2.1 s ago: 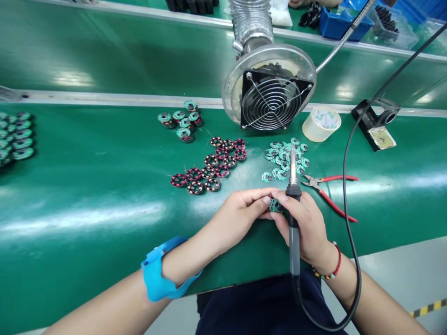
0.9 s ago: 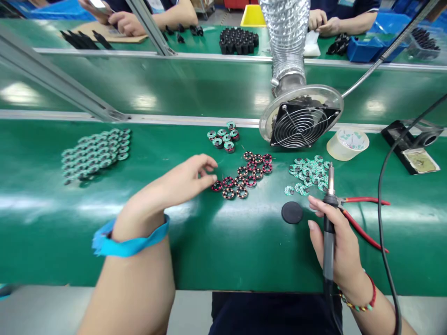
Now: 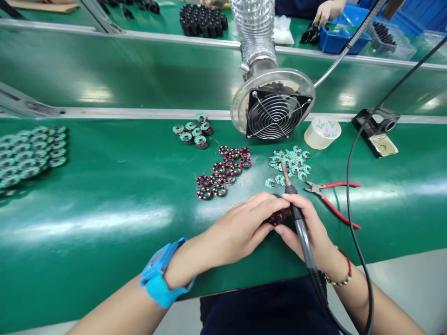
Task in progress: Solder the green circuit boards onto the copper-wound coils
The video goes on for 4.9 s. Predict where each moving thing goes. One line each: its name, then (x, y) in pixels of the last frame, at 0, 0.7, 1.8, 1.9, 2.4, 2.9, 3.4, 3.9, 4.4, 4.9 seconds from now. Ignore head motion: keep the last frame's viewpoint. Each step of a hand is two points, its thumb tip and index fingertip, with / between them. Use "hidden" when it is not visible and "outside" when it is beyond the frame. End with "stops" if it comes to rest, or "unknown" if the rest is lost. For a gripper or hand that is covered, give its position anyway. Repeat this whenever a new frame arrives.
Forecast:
soldering iron: (299, 223) (307, 218) (303, 216) (309, 214) (296, 218) (305, 214) (293, 219) (287, 223) (302, 219) (300, 217)
red and black copper-wound coil: (279, 217) (285, 213) (283, 210) (288, 207) (279, 211) (285, 208) (277, 214) (275, 218) (283, 210) (282, 210)
left hand: (268, 222)/(290, 210) (262, 200)/(262, 207) (267, 203)/(267, 214) (265, 200)/(264, 210) (273, 204)/(268, 214) (273, 207)/(268, 213) (269, 212)/(268, 221) (274, 209)/(265, 217) (269, 191)/(261, 205) (271, 199)/(262, 211)
right hand: (278, 227)/(284, 197) (285, 224)/(293, 197) (283, 218)/(286, 197) (286, 216)/(294, 194) (278, 219)/(276, 200) (281, 217)/(291, 194) (275, 223)/(275, 200) (275, 224)/(267, 206) (282, 219)/(284, 199) (282, 219)/(282, 198)

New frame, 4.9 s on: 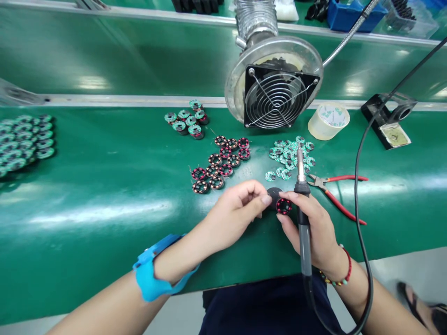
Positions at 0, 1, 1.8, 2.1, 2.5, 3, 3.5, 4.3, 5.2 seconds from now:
soldering iron: (303, 214) (352, 191) (322, 219) (323, 222) (323, 224) (332, 225) (327, 228) (331, 227) (328, 229)
red-handled cutting pliers: (335, 190) (332, 188) (307, 211) (306, 214) (307, 216) (315, 217) (310, 221) (314, 218) (310, 224)
red and black copper-wound coil: (284, 206) (261, 215) hidden hidden hidden (262, 217) (260, 216) hidden hidden
left hand: (271, 194)/(262, 206) (277, 203)/(273, 217) (280, 210)/(280, 222) (281, 209)/(280, 224) (282, 211)/(280, 226) (283, 221)/(283, 226) (283, 219)/(280, 225) (286, 221)/(289, 236) (288, 232)/(292, 250)
right hand: (283, 214)/(283, 194) (329, 202)/(340, 174) (305, 215)/(302, 198) (305, 219)/(301, 201) (307, 217)/(301, 201) (315, 219)/(310, 202) (312, 223)/(305, 206) (315, 220)/(307, 203) (312, 224)/(305, 209)

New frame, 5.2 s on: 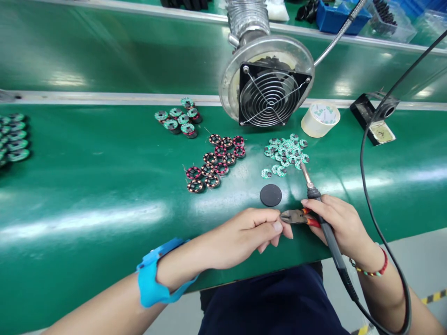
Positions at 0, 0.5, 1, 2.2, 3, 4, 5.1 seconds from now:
soldering iron: (323, 221) (348, 203) (285, 200) (289, 185) (294, 200) (292, 189) (304, 192)
red-handled cutting pliers: (306, 218) (324, 192) (330, 193) stops
red and black copper-wound coil: hidden (267, 212) (271, 204) (271, 187) hidden (268, 192) (270, 190)
green C-shaped circuit board: (266, 173) (266, 173) (266, 173) (266, 173) (274, 193) (270, 191) (283, 188)
left hand: (285, 225)/(290, 243) (272, 205)/(280, 188) (269, 194)/(270, 175) (255, 176)/(262, 176) (281, 185)/(271, 175) (261, 195)/(265, 190) (274, 195)/(275, 189)
right hand: (308, 217)/(301, 204) (327, 198)/(329, 178) (266, 206)/(263, 191) (272, 197)/(274, 174) (279, 200)/(269, 183) (274, 200)/(277, 172) (284, 196)/(292, 174)

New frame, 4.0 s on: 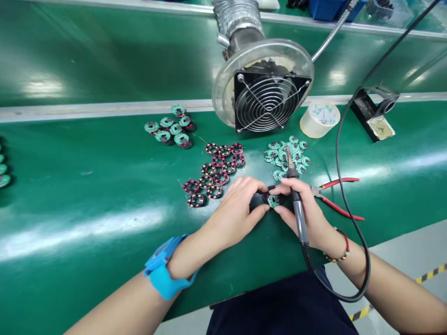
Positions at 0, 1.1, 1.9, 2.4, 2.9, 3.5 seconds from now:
soldering iron: (296, 197) (308, 198) (300, 193) (296, 192) (299, 189) (293, 195)
green C-shaped circuit board: (274, 200) (286, 195) (277, 196) (276, 195) stops
left hand: (264, 203)/(267, 197) (277, 202)/(277, 195) (267, 202)/(265, 211) (260, 199)/(264, 201) (270, 196)/(271, 201) (269, 193)/(269, 200)
right hand: (278, 208)/(280, 182) (287, 202)/(294, 180) (281, 203)/(281, 177) (282, 201)/(276, 177) (280, 202)/(278, 177) (280, 197)/(273, 181)

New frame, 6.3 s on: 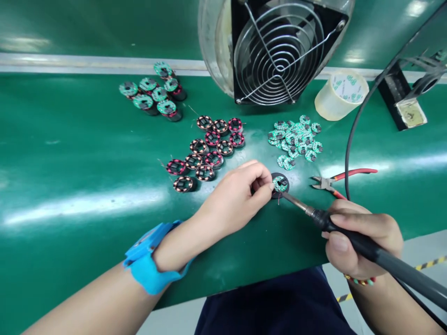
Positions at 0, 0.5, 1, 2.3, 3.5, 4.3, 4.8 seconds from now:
soldering iron: (360, 242) (351, 238) (350, 240) (301, 193) (306, 197) (360, 207) (355, 205)
left hand: (267, 184)/(267, 193) (268, 184)/(268, 193) (267, 183)/(266, 192) (265, 195)/(265, 192) (269, 180)/(270, 189) stops
right hand: (323, 232)/(327, 219) (316, 232)/(317, 217) (316, 232)/(317, 217) (283, 194)/(276, 164) (289, 195)/(280, 174) (340, 207)/(319, 188) (331, 204)/(314, 188)

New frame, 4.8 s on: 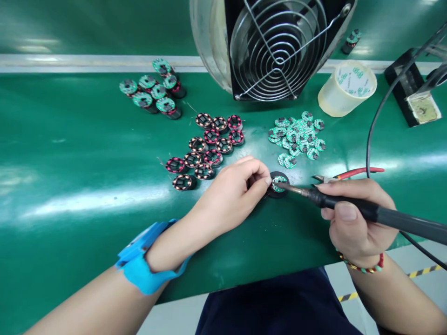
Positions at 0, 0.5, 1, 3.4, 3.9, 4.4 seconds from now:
soldering iron: (358, 207) (321, 198) (298, 192) hidden (305, 190) (318, 199)
green C-shaped circuit board: (279, 183) (280, 183) (279, 184) (279, 183) (280, 184) (288, 185)
left hand: (267, 177)/(266, 188) (266, 178)/(266, 188) (268, 190)/(262, 191) (264, 179)/(267, 190) (265, 180)/(266, 189) (277, 191)/(285, 182)

